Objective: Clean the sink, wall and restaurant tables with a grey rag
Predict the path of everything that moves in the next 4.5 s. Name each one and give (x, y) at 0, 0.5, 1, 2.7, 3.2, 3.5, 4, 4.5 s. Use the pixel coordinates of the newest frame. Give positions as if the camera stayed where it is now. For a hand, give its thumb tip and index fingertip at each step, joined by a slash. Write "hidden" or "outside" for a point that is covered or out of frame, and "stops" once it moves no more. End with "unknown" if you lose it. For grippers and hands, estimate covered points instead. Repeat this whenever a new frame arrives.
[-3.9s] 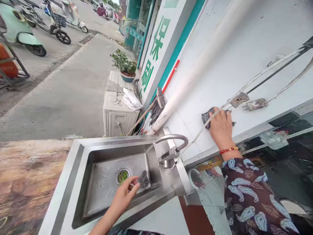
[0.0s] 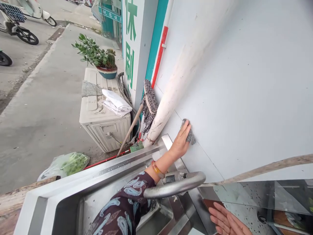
grey rag: (189, 133) (173, 150) hidden hidden hidden (202, 148) (210, 182) (219, 222)
left hand: (183, 145)/(187, 129) (172, 155)/(177, 148) unknown

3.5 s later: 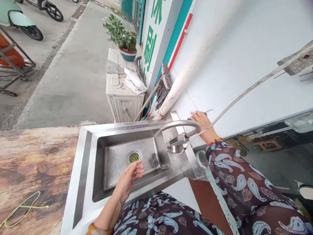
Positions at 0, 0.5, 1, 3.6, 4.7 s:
grey rag: (202, 115) (202, 138) (203, 163) (191, 138) (191, 135)
left hand: (139, 162)/(141, 162) (157, 164)/(158, 165) (178, 165)/(177, 163) unknown
right hand: (195, 124)/(190, 121) (187, 144)/(182, 138) (206, 167)/(202, 159) (190, 153)/(188, 142) (189, 143)/(189, 131)

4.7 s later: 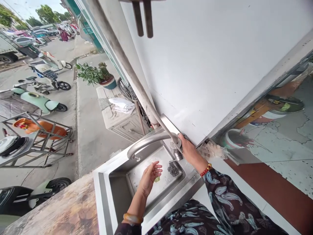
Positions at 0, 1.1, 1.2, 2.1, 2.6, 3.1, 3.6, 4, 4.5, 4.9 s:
grey rag: (185, 138) (198, 158) (198, 164) (197, 168) (184, 171) (194, 175) (220, 211) (202, 185) (220, 202) (201, 189)
left hand: (153, 163)/(159, 163) (153, 181)/(158, 182) (151, 183)/(156, 183) (139, 204)/(143, 202) (140, 228)/(141, 221) (140, 227)/(141, 222) (140, 229)/(141, 229) stops
right hand: (186, 148)/(180, 134) (197, 163)/(197, 151) (200, 163)/(203, 151) (206, 170)/(194, 160) (186, 180)/(183, 171) (195, 183)/(189, 175) (223, 211)/(217, 206) (207, 182)/(208, 177) (219, 197)/(219, 190) (207, 200)/(202, 185)

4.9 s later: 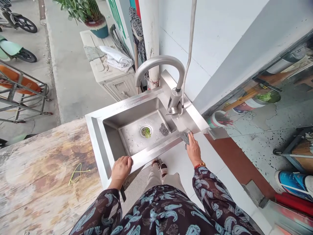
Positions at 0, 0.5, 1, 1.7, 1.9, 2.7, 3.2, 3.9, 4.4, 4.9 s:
grey rag: (185, 137) (189, 140) (196, 122) (200, 120) (205, 116) (167, 145) (170, 138) (182, 128) (178, 118) (177, 123)
right hand: (189, 143)/(187, 134) (190, 142)/(191, 137) (197, 128)/(195, 119) (200, 120)/(201, 117) (206, 116)/(208, 112) (173, 144)/(167, 139) (176, 135)/(170, 131) (187, 136)/(181, 130) (177, 126)/(175, 119) (177, 132)/(173, 128)

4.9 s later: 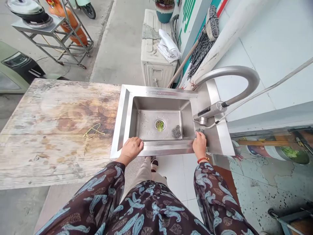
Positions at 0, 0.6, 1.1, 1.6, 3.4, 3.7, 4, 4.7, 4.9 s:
grey rag: (200, 132) (199, 126) (199, 118) (186, 141) hidden (194, 115) (196, 100) (230, 104) (248, 107)
left hand: (141, 142)/(140, 146) (141, 142)/(140, 146) (141, 141)/(140, 145) (141, 141)/(142, 141) (198, 110)/(200, 109) (196, 112)/(195, 112) (199, 96)/(197, 95) (227, 108)/(233, 106) (242, 108)/(249, 105)
right hand: (196, 140)/(193, 134) (182, 138)/(179, 142) (202, 119)/(199, 117) (189, 138)/(188, 137) (186, 138)/(184, 135) (185, 139)/(183, 136) (186, 140)/(183, 137) (187, 143)/(184, 141) (186, 144)/(184, 141)

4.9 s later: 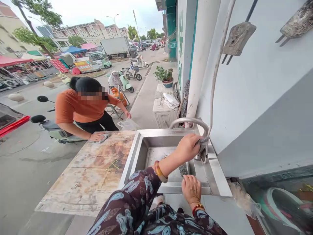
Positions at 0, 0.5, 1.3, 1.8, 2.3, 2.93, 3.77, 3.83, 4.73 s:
grey rag: (202, 142) (201, 125) (202, 135) (203, 141) (158, 161) (157, 166) (172, 138) (173, 136) (138, 159)
left hand: (198, 143)/(204, 140) (203, 128)/(201, 126) unknown
right hand: (186, 180)/(183, 177) (184, 182)/(183, 178) (184, 181)/(183, 177) (183, 183)/(180, 178) (183, 182)/(183, 178) (156, 167)/(161, 162) unknown

